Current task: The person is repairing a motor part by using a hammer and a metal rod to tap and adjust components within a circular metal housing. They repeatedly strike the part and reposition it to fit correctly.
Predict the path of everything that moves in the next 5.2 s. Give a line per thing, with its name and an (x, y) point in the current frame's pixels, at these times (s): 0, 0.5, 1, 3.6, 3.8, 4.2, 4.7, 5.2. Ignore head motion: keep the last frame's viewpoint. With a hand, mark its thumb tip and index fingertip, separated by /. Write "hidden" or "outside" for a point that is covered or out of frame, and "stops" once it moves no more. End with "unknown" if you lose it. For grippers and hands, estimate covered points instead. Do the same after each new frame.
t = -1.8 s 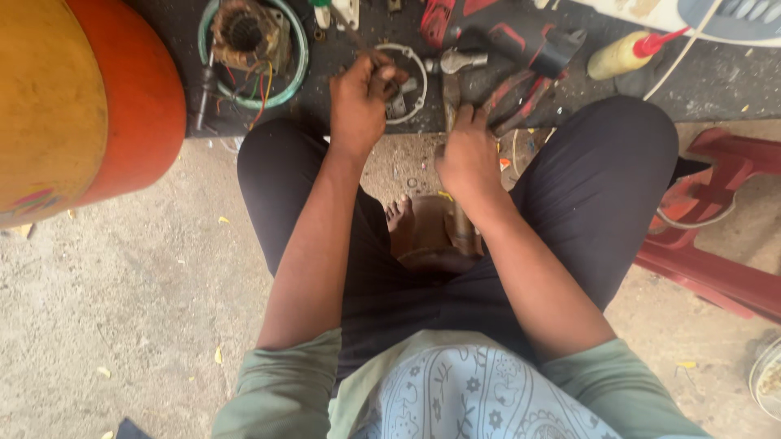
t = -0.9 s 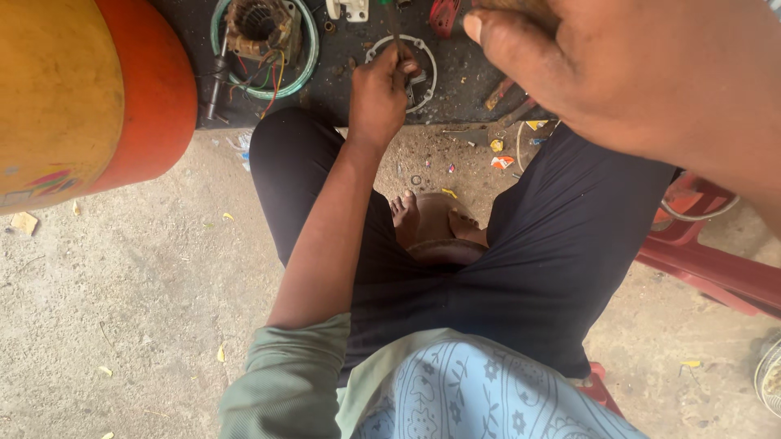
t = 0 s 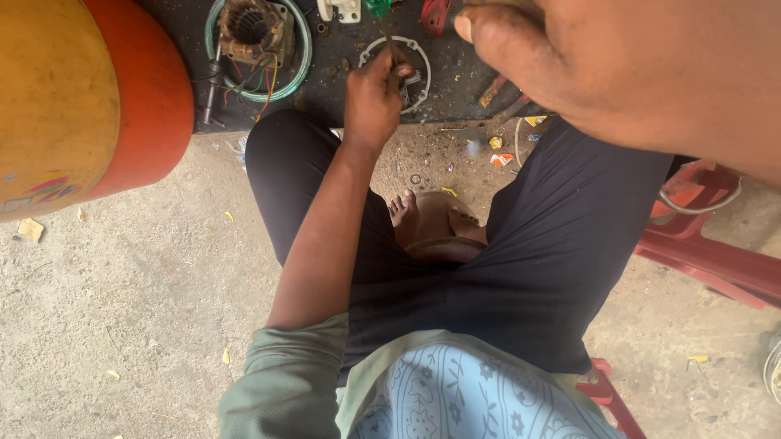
wooden-handled ball-peen hammer: hidden hidden (493, 30) hidden hidden hidden hidden (542, 22)
green-handled screwdriver: (384, 27) (383, 30) (380, 35) (360, 21) (367, 22) (364, 22) (358, 22) (369, 23)
right hand: (468, 35)/(485, 17) (465, 48)/(492, 37) (495, 44)/(531, 60) unknown

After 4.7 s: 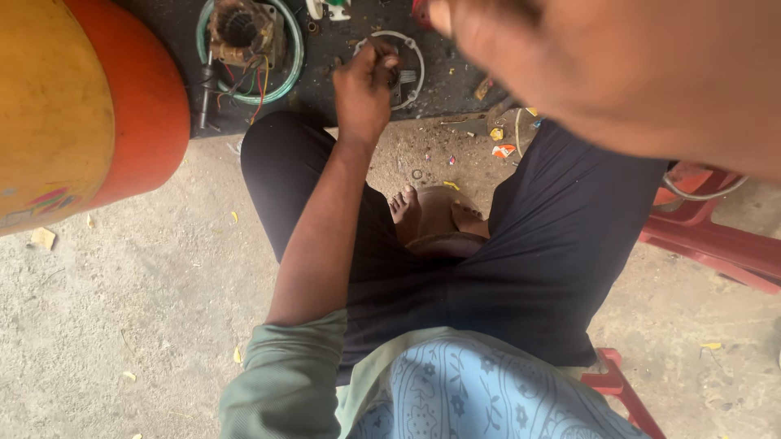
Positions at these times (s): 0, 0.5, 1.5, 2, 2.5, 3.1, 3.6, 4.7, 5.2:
wooden-handled ball-peen hammer: hidden (528, 11) (586, 81) (484, 49) hidden hidden hidden hidden hidden
green-handled screwdriver: (351, 17) (363, 18) (332, 6) (291, 12) (322, 20) (338, 30) (337, 23) (335, 26) (347, 15)
circular metal motor housing: (389, 69) (389, 69) (389, 69) (389, 69) (389, 69) (393, 73) (386, 33) (377, 6) (377, 6)
small dark toothed retaining ring: hidden hidden (390, 78) (390, 78) (390, 78) (394, 80) (469, 46) (423, 90) (411, 85)
left hand: (390, 55)/(393, 55) (390, 59)/(394, 56) (378, 50)/(386, 47) (338, 30)/(333, 12) (360, 44)/(346, 68) (368, 82)/(358, 86) (378, 59)/(356, 81) (364, 58)/(349, 60) (364, 38)/(343, 29)
right hand: (453, 53)/(440, 13) (502, 50)/(500, 21) (554, 84)/outside (470, 56)/outside (432, 45)/(405, 18) (411, 95)/(397, 77) (464, 61)/(470, 53) (424, 95)/(420, 85) unknown

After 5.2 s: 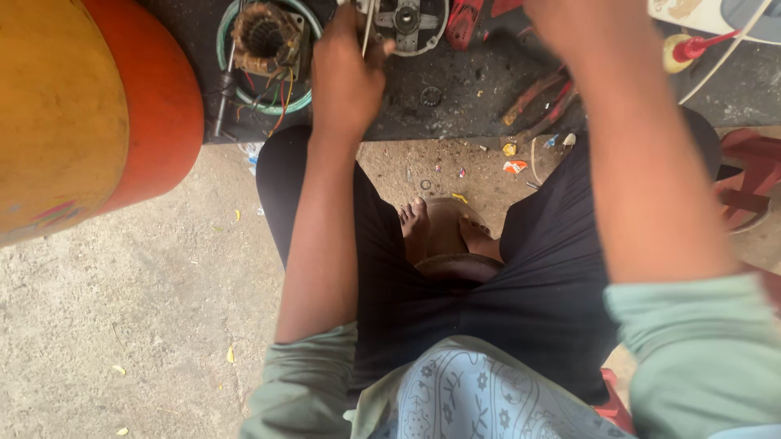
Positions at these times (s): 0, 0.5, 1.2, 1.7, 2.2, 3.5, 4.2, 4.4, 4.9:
wooden-handled ball-peen hammer: hidden hidden (514, 146) (461, 137) (471, 131) (463, 143) (484, 148) (490, 144) (472, 141)
left hand: (384, 46)/(364, 36) (373, 43)/(384, 5) (421, 100)/(417, 85) (426, 105)/(420, 93) (426, 106)/(422, 94) (427, 106)/(424, 88) (430, 110)/(428, 71) (429, 111)/(424, 83) (432, 109)/(422, 89)

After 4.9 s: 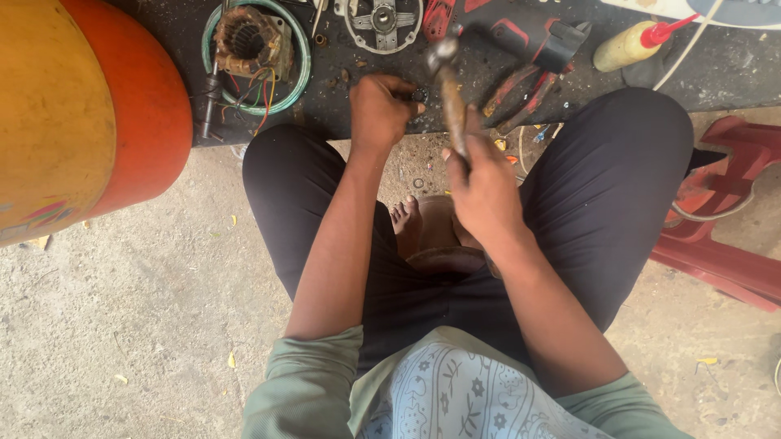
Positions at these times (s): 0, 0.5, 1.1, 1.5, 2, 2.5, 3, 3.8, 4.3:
wooden-handled ball-peen hammer: (459, 137) (451, 141) (456, 142) (458, 140) (489, 45) hidden hidden hidden hidden
circular metal motor housing: (383, 17) (383, 17) (383, 17) (383, 17) (383, 17) (383, 17) (383, 17) (393, 40) (394, 47)
small dark toothed retaining ring: (419, 96) (417, 97) (416, 96) (421, 93) (421, 95) (400, 38) (394, 48) (394, 43) (394, 50)
left hand: (421, 108)/(410, 89) (421, 106)/(410, 92) (411, 100)/(411, 90) (413, 97)/(413, 91) (416, 107)/(411, 87) (390, 59)/(388, 55) (387, 65)/(386, 59) (376, 68)/(374, 65) (373, 73)/(371, 64)
right hand: (449, 155)/(469, 112) (440, 157)/(458, 121) (445, 161)/(467, 115) (447, 159)/(468, 116) (481, 78)/(500, 13) (428, 54)/(423, 27) (404, 70)/(402, 35) (412, 58)/(405, 23) (406, 72)/(400, 37)

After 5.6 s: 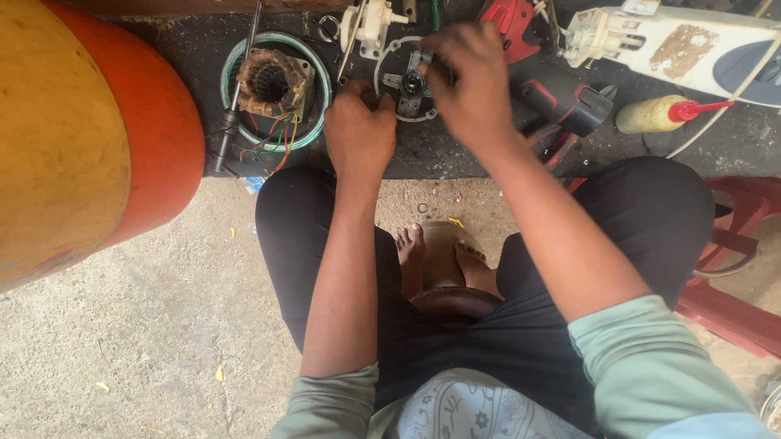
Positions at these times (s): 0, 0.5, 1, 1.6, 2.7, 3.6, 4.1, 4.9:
dull hollow metal pipe: hidden hidden hidden (525, 71) (436, 30) (437, 27) (437, 29) (608, 99)
left hand: (385, 98)/(370, 87) (374, 87)/(364, 80) (377, 78)/(370, 67) (367, 62)/(366, 49) (372, 59)/(371, 52) (419, 93)/(415, 63) (420, 95)/(419, 74) (406, 87)/(412, 61)

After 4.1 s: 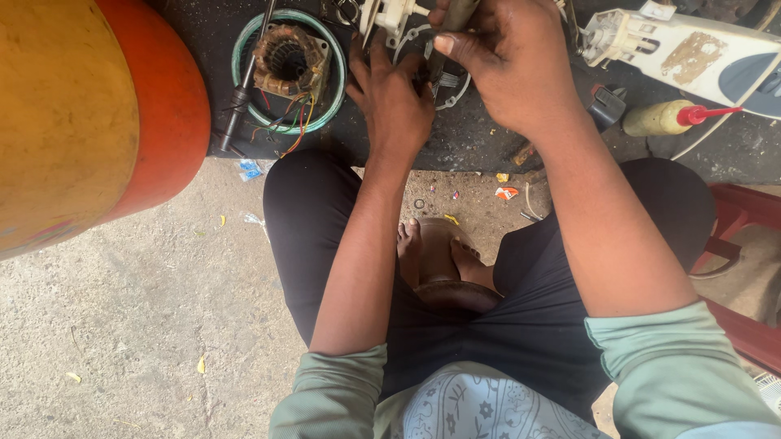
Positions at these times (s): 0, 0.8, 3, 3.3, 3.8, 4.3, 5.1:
dull hollow metal pipe: (453, 22) (618, 101) (459, 122) (460, 108) (453, 108) (453, 108) (455, 99)
shiny steel rod: hidden hidden hidden (565, 10) (488, 54) (490, 72) (483, 55)
left hand: (425, 90)/(425, 68) (412, 81)/(420, 55) (458, 133)/(462, 104) (461, 123)/(461, 93) (458, 111)/(460, 82) (467, 112)/(463, 80) (475, 97)/(486, 70)
right hand: (445, 41)/(443, 20) (635, 80)/(654, 67) unknown

